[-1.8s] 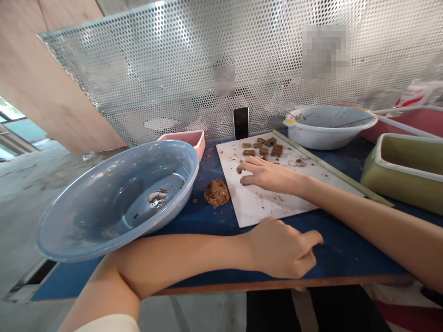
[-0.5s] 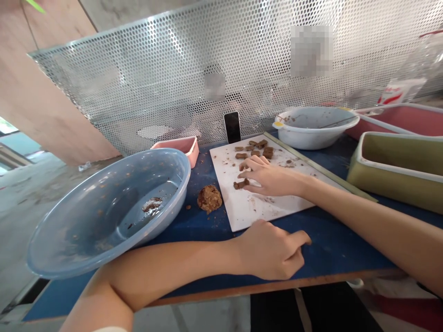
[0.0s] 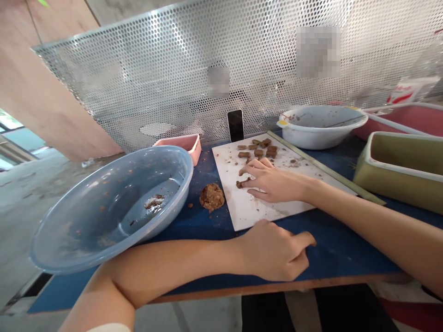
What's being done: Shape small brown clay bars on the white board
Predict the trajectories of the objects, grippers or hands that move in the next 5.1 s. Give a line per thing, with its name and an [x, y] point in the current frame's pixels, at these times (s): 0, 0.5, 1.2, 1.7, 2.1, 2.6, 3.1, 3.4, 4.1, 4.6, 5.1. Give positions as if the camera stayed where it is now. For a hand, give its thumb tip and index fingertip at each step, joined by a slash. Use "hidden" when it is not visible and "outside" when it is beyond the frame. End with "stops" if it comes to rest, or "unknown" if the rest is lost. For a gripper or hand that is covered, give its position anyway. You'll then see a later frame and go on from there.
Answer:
right hand: [249, 191]/[243, 190] [249, 191]/[244, 189] [249, 189]/[245, 188] [254, 186]/[243, 187] [249, 188]/[244, 184] [246, 189]/[245, 184] [246, 189]/[245, 185] [247, 189]/[244, 184] [253, 183]/[251, 175] [250, 184]/[250, 180] [250, 184]/[251, 181]

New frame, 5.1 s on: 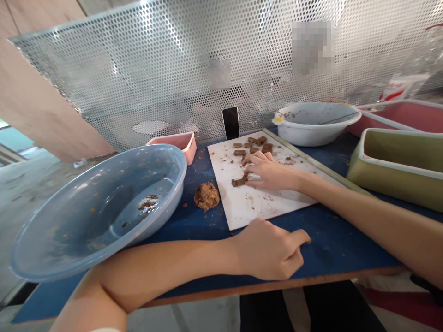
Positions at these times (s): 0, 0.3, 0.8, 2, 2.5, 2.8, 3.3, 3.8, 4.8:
right hand: [245, 182]/[247, 179] [245, 182]/[247, 179] [244, 182]/[247, 179] [244, 181]/[248, 180] [237, 181]/[238, 183] [236, 182]/[237, 184] [237, 183]/[237, 187] [243, 179]/[239, 184] unknown

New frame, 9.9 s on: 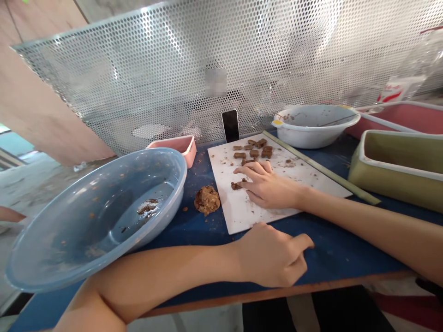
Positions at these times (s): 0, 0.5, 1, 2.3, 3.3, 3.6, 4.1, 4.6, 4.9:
left hand: [300, 257]/[307, 248] [300, 257]/[306, 248] [300, 257]/[307, 249] [301, 258]/[308, 248] [300, 257]/[307, 248] [297, 255]/[305, 248] [295, 249]/[302, 245] [288, 235]/[294, 228] [268, 217]/[270, 205]
right hand: [248, 191]/[241, 189] [248, 191]/[241, 189] [248, 193]/[243, 191] [247, 185]/[247, 178] [239, 185]/[238, 177] [241, 185]/[237, 176] [244, 184]/[239, 176] [259, 163]/[252, 155] [270, 153]/[266, 141]

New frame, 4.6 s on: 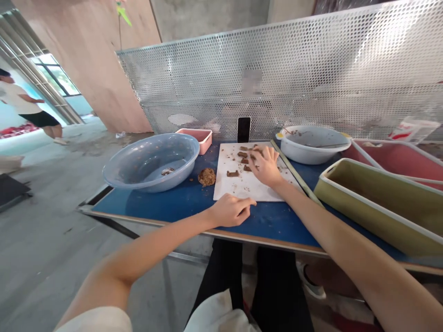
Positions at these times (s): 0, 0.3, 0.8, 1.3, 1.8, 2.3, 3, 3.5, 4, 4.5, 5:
left hand: [247, 207]/[254, 206] [240, 195]/[245, 190] [216, 172]/[212, 174] [216, 167]/[213, 173] [213, 167]/[212, 170] [214, 167]/[213, 170] [214, 165]/[213, 167] [214, 165]/[215, 169] [215, 166]/[216, 168] [212, 165]/[214, 159] [209, 163]/[211, 157]
right hand: [249, 161]/[247, 155] [260, 156]/[260, 147] [260, 158]/[257, 146] [258, 160]/[254, 149] [257, 162]/[253, 151] [260, 161]/[256, 148] [270, 163]/[267, 152] [262, 163]/[256, 153] [255, 159]/[249, 151] [269, 156]/[269, 144] [273, 155]/[272, 143]

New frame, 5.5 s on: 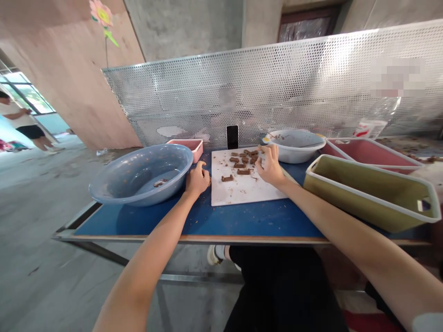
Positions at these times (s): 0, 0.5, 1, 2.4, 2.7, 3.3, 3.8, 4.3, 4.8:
left hand: [204, 171]/[207, 164] [239, 190]/[244, 187] [247, 183]/[255, 173] [244, 177]/[251, 173] stops
right hand: [259, 159]/[256, 150] [253, 163]/[250, 154] [253, 181]/[255, 183] [257, 153]/[256, 153] [256, 156]/[257, 155] [255, 158]/[256, 157] stops

